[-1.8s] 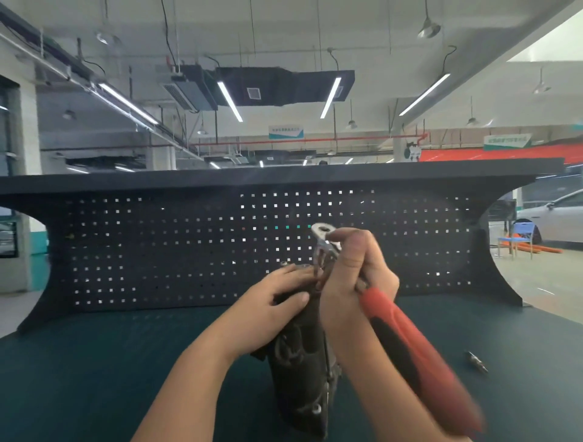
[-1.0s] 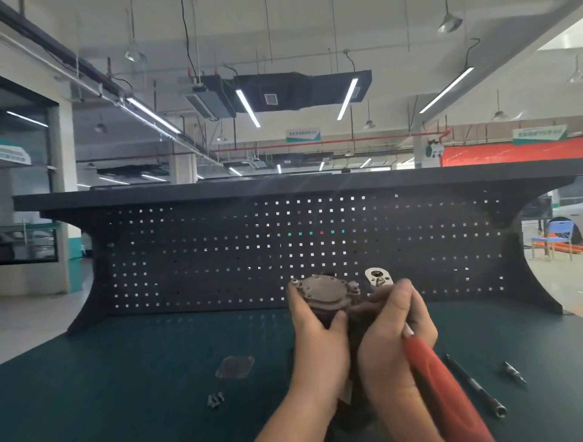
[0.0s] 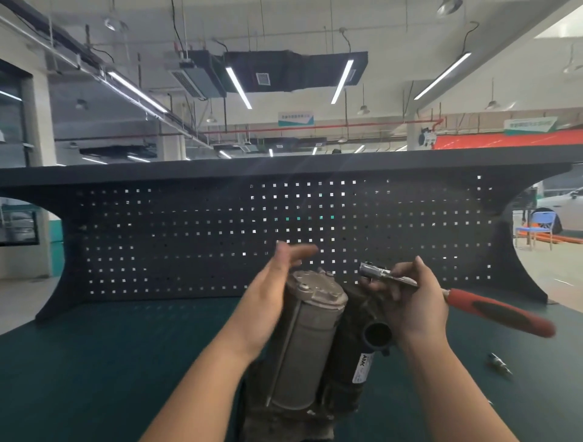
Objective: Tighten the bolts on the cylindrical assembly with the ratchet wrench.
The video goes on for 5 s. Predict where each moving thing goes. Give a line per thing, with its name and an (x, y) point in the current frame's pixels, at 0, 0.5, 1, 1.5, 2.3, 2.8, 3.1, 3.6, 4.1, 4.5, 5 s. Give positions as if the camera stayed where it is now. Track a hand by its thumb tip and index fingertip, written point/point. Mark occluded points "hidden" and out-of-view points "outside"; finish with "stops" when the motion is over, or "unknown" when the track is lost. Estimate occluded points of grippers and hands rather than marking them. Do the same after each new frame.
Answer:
red-handled ratchet wrench: (458, 299) (447, 264) (462, 259) (452, 257) (434, 271) (456, 247) (453, 254) (452, 293) (443, 272) (465, 285) (458, 262)
cylindrical metal assembly: (312, 355) (308, 371) (312, 371) (313, 367) (315, 367) (313, 369) (314, 369) (324, 368) (331, 370) (324, 365) (306, 368)
left hand: (290, 235)/(315, 248) (313, 262)/(320, 280) (315, 263)/(332, 269) (320, 258)/(343, 252) (339, 256)/(346, 257) (333, 260)/(343, 261) (342, 252)/(340, 243) (358, 252)/(359, 253) (307, 233)/(347, 271) (305, 231)/(337, 246) (294, 256)/(289, 298)
right hand: (414, 258)/(395, 273) (371, 228)/(364, 220) (384, 229)/(380, 214) (376, 230)/(369, 217) (376, 240)/(369, 235) (376, 228)/(374, 237) (388, 229)/(373, 233) (395, 225)/(403, 211) (384, 227)/(368, 197) (394, 241)/(377, 228) (391, 234)/(376, 211)

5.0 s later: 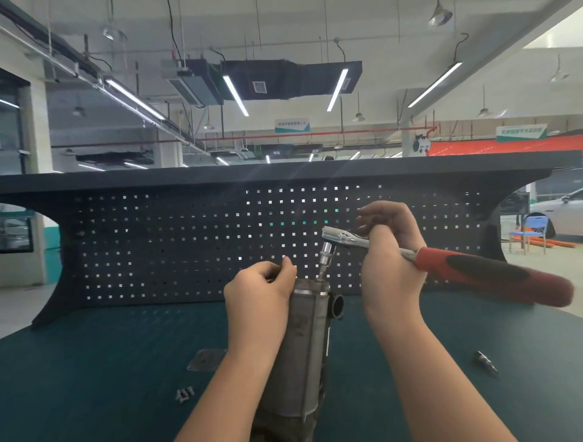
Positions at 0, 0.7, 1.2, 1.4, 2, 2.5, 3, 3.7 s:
red-handled ratchet wrench: (433, 261) (378, 239) (425, 250) (344, 251) (380, 258) (431, 272) (416, 262) (379, 260)
cylindrical metal assembly: (297, 363) (295, 364) (295, 364) (294, 369) (290, 364) (293, 362) (293, 368) (288, 371)
left hand: (285, 257)/(281, 297) (330, 256)/(327, 265) (346, 262)/(337, 259) (320, 264)/(339, 256) (332, 262)/(328, 258) (342, 255)/(338, 256) (338, 255)/(339, 262) (329, 265)/(338, 260)
right hand: (374, 236)/(359, 215) (316, 194)/(323, 186) (369, 229)/(360, 205) (307, 214)/(292, 204) (337, 225)/(324, 182) (370, 237)/(379, 213) (357, 232)/(370, 191) (341, 227)/(327, 204)

